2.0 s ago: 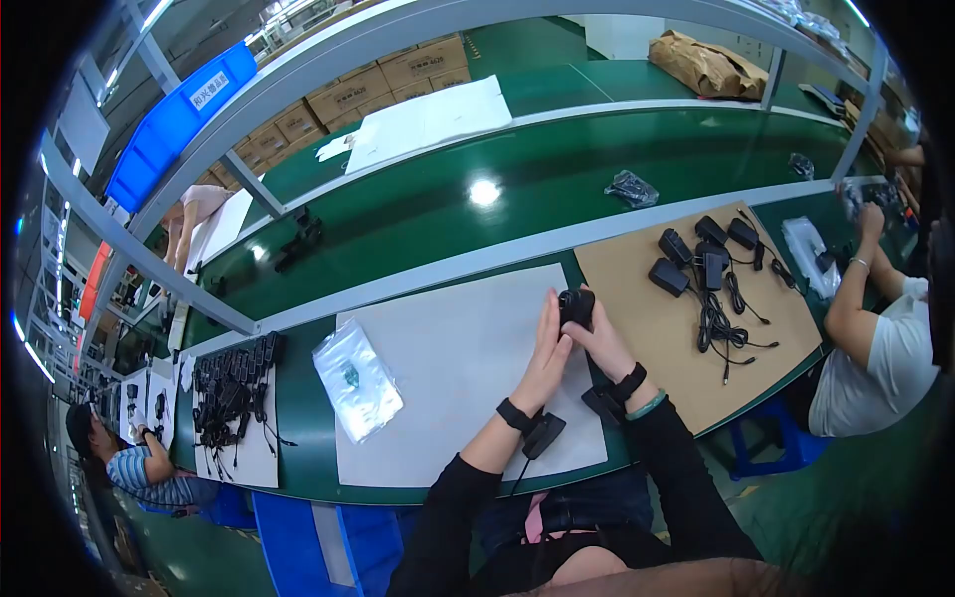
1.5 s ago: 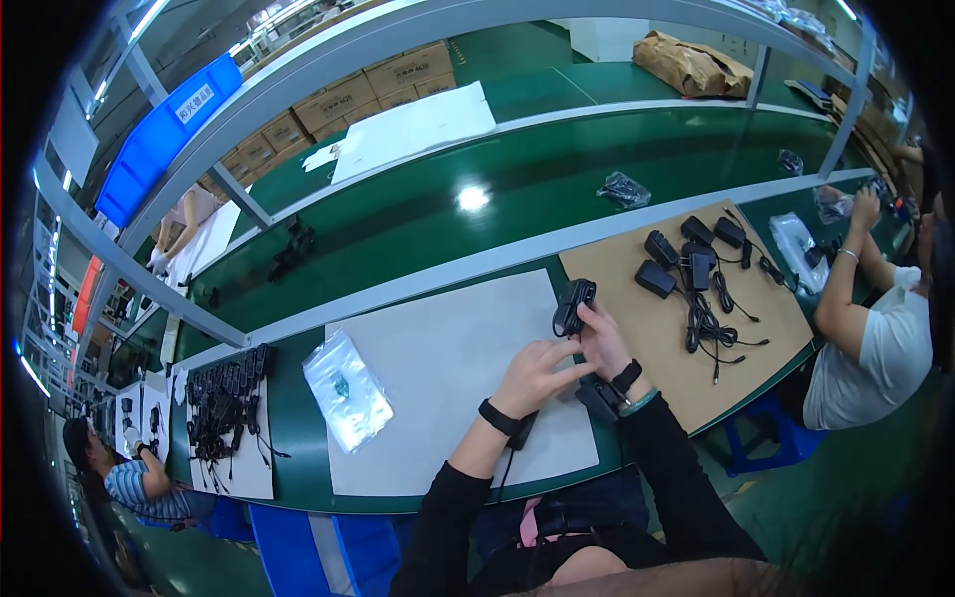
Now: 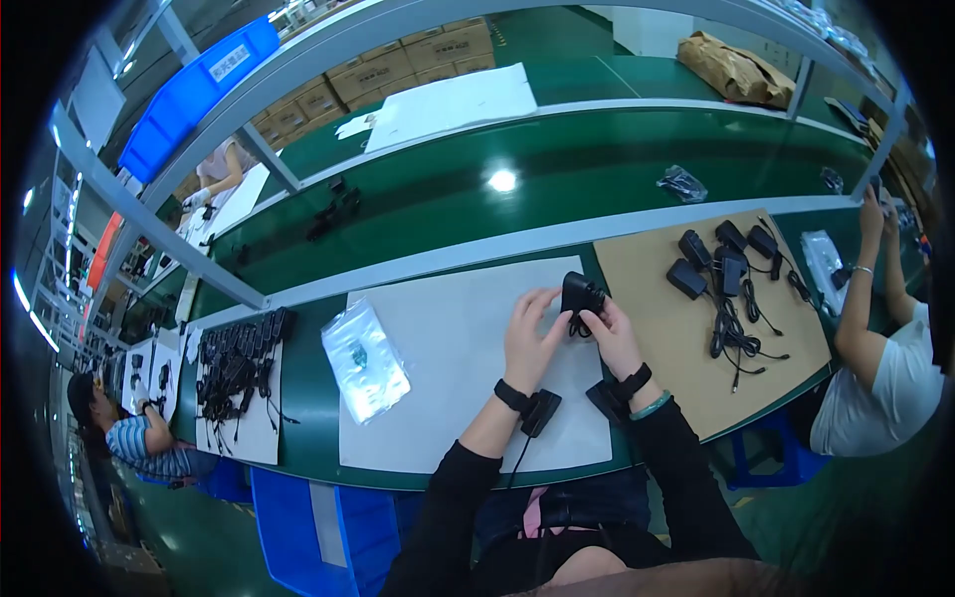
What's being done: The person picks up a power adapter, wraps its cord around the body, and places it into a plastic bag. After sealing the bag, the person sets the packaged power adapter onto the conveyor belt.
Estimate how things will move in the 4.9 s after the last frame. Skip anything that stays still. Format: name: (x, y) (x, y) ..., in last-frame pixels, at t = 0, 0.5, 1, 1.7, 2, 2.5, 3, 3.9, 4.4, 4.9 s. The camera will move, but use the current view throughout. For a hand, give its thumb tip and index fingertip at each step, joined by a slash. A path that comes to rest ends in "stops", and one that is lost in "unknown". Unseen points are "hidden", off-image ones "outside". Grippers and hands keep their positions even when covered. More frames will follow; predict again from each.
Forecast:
black power adapter with cord: (580, 297) (591, 300) (588, 302) (582, 286) (548, 333) (560, 326) (562, 331) (546, 329) (548, 332) (545, 320)
clear plastic bag: (364, 360) (364, 360) (369, 353) (468, 274) (498, 297) (538, 297) (541, 300) (508, 300) (507, 283) (521, 290)
left hand: (561, 317)/(557, 298) (487, 361)/(487, 336) (349, 375)/(347, 365) (443, 272)/(447, 268) (478, 299)/(483, 297) (520, 315)/(530, 311) (531, 325)/(520, 331) (527, 314)/(526, 306) (524, 318)/(523, 315) (513, 324)/(513, 318)
right hand: (586, 311)/(584, 294) (600, 307)/(591, 295) (587, 310)/(582, 318) (591, 290)/(580, 282) (567, 337)/(550, 320) (571, 342)/(559, 313) (576, 346)/(563, 317) (547, 333)/(545, 295) (543, 327)/(536, 300) (556, 305)/(540, 301)

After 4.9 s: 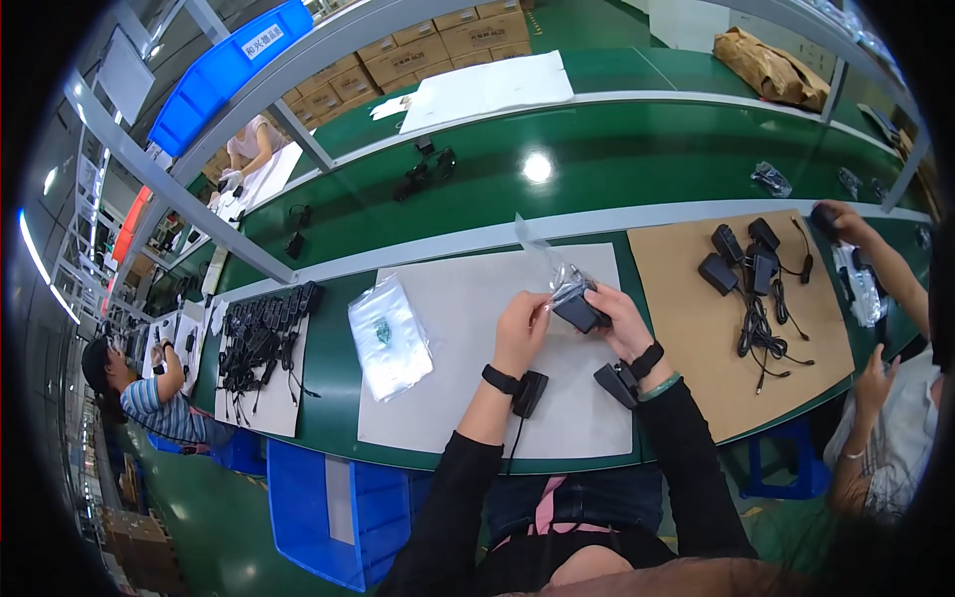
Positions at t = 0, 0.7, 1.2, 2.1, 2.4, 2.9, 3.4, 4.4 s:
black power adapter with cord: (577, 306) (572, 290) (574, 298) (586, 278) (569, 305) (562, 307) (552, 308) (530, 303)
clear plastic bag: (555, 273) (564, 259) (568, 264) (583, 274) (558, 294) (564, 312) (558, 310) (540, 299)
left hand: (546, 307)/(546, 301) (548, 311)/(543, 302) (553, 311)/(544, 307) (595, 341)/(591, 327) (544, 311)/(535, 277) (547, 330)/(535, 289) (552, 331)/(548, 295) (541, 310)/(544, 297)
right hand: (590, 291)/(573, 286) (582, 302)/(576, 290) (584, 312)/(579, 294) (588, 294)/(588, 275) (579, 314)/(574, 295) (568, 324)/(567, 295) (565, 331)/(564, 295) (567, 310)/(561, 301)

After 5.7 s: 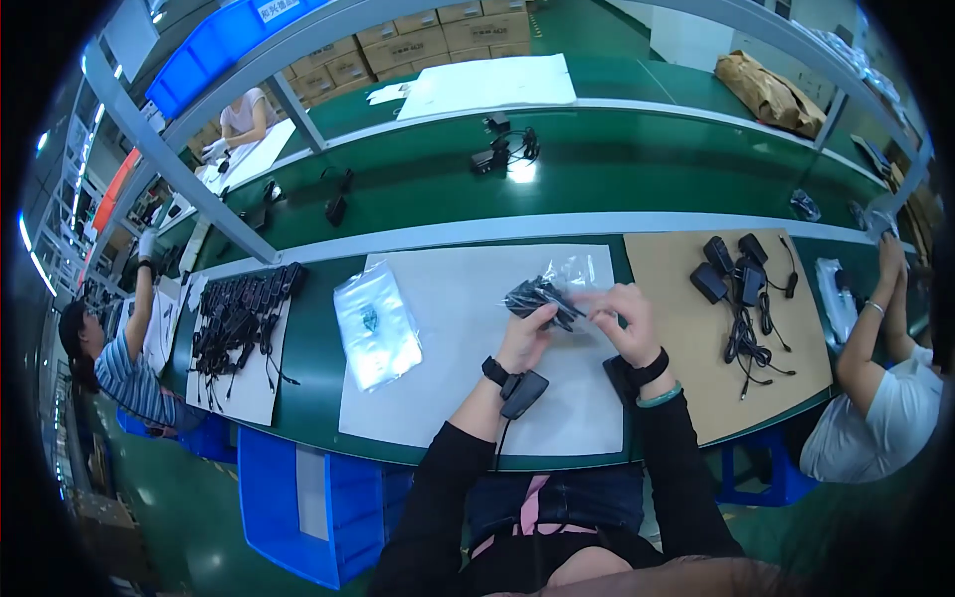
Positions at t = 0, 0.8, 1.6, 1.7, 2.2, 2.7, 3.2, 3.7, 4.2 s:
black power adapter with cord: (539, 301) (546, 298) (543, 301) (542, 301) (535, 295) (517, 293) (544, 307) (613, 179) hidden
clear plastic bag: (558, 291) (561, 293) (562, 300) (563, 301) (563, 295) (544, 288) (547, 304) (612, 178) hidden
left hand: (551, 306)/(553, 287) (563, 306)/(564, 286) (558, 304)/(547, 289) (559, 303)/(546, 287) (551, 296)/(530, 281) (539, 293)/(526, 280) (560, 315)/(548, 291) (518, 292)/(512, 283) (522, 300)/(522, 296)
right hand: (597, 314)/(599, 321) (580, 315)/(578, 302) (610, 294)/(599, 293) (612, 290)/(600, 286) (644, 286)/(643, 271) (633, 296)/(634, 283) (561, 332)/(568, 299) (608, 191)/(622, 185) (587, 142)/(600, 136)

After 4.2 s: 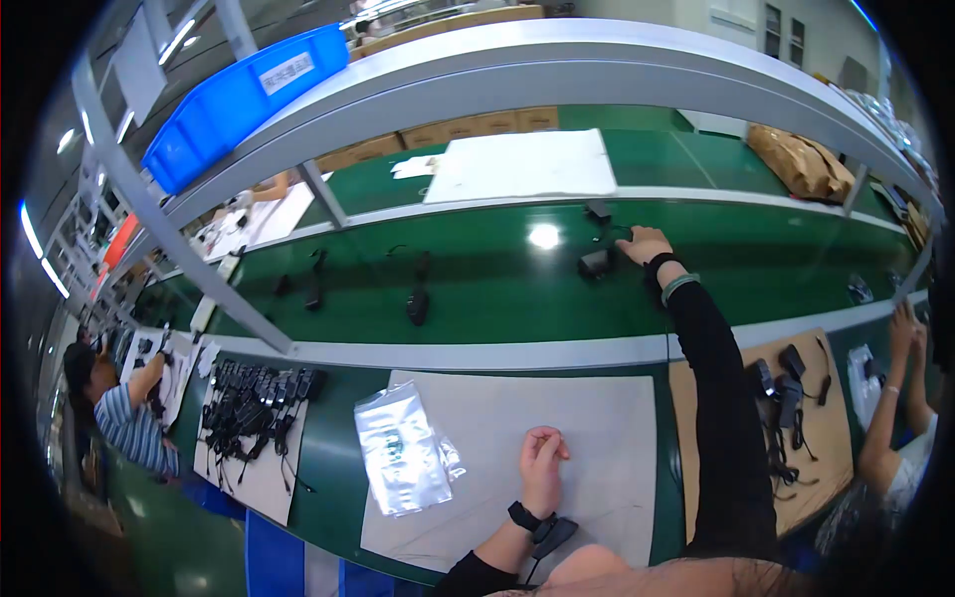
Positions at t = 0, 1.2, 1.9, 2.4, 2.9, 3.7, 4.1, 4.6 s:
black power adapter with cord: (595, 263) (562, 437) (662, 453) (644, 452) (648, 444) (635, 446) (615, 450) (601, 468)
left hand: (555, 437)/(555, 432) (573, 466)/(589, 445) (593, 453)/(599, 430) (616, 470)/(611, 434) (623, 472)/(626, 437) (585, 457)/(595, 442) (603, 460)/(607, 433) (604, 469)/(601, 426)
right hand: (624, 246)/(636, 236) (606, 457)/(603, 419) (664, 451)/(671, 424) (639, 452)/(657, 416) (634, 444)/(647, 407) (633, 453)/(636, 410) (619, 456)/(621, 415) (606, 474)/(600, 442)

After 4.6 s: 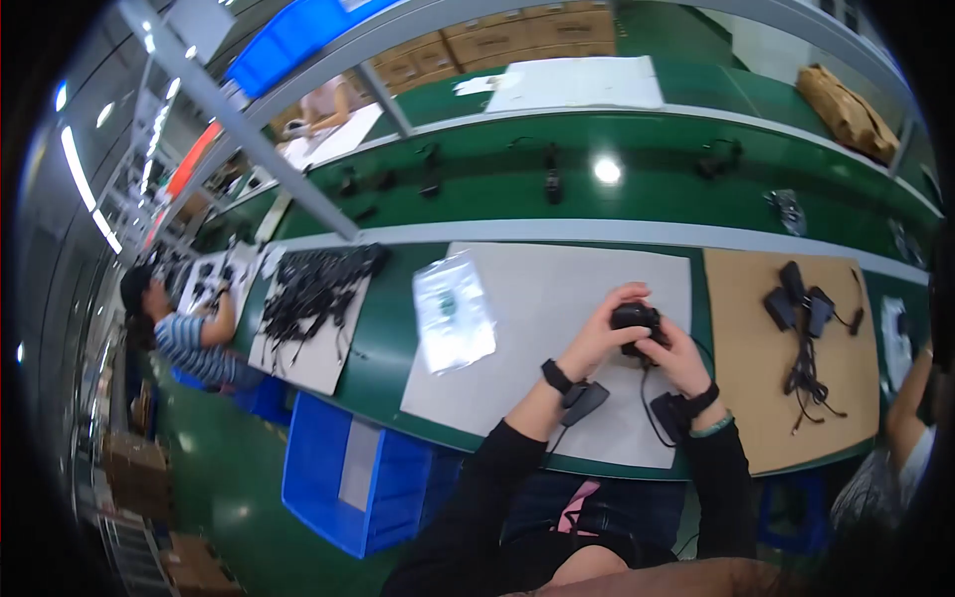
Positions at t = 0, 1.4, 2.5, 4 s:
black power adapter with cord: (636, 325) (647, 320) (635, 334) (655, 312)
clear plastic bag: (454, 310) (516, 291) (642, 289) (645, 297)
clear plastic bag: hidden (471, 298) (508, 308) (508, 308)
left hand: (639, 331)/(638, 288) (510, 278)/(526, 276) (614, 320)/(599, 322) (632, 333)/(630, 324)
right hand: (641, 338)/(637, 308) (656, 326)/(639, 306) (649, 348)/(640, 316) (664, 317)/(653, 299)

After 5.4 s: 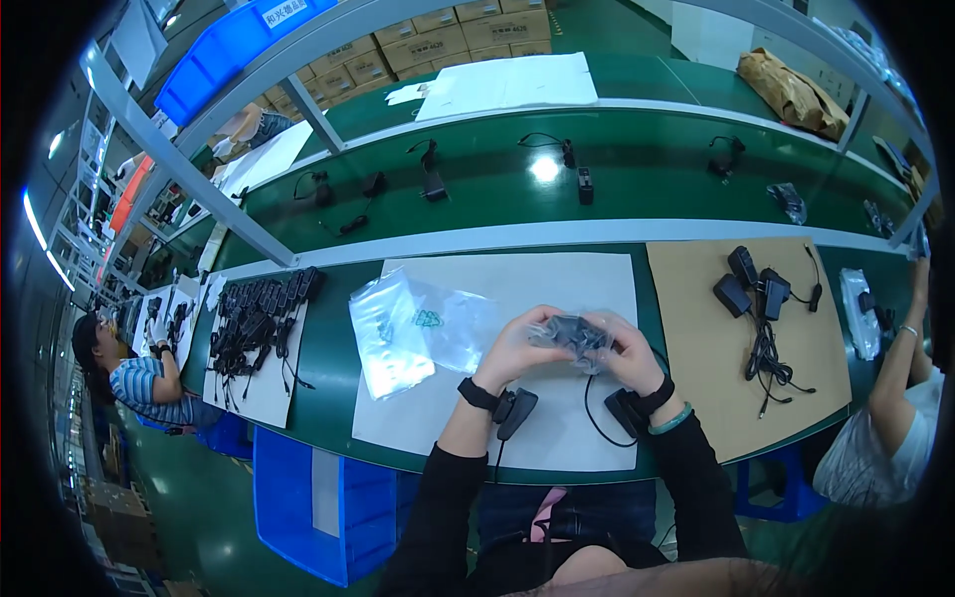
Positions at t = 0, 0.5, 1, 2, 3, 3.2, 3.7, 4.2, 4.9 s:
black power adapter with cord: (573, 336) (574, 334) (576, 326) (558, 315) (550, 317) (554, 320) (551, 319) (571, 332) (618, 192)
clear plastic bag: (576, 339) (578, 337) (582, 328) (566, 315) (575, 318) (582, 317) (580, 316) (574, 332) (618, 192)
left hand: (573, 358)/(570, 320) (573, 360)/(571, 321) (587, 339)/(590, 319) (575, 323)/(578, 311) (572, 328)/(571, 308) (573, 326)/(572, 309) (573, 323)/(571, 307) (583, 339)/(575, 301) (543, 313)/(553, 316)
right hand: (593, 350)/(583, 323) (588, 354)/(586, 323) (598, 332)/(605, 311) (595, 339)/(597, 327) (637, 306)/(627, 306) (645, 304)/(638, 304) (647, 304)/(650, 301) (580, 359)/(584, 326) (614, 197)/(633, 176)

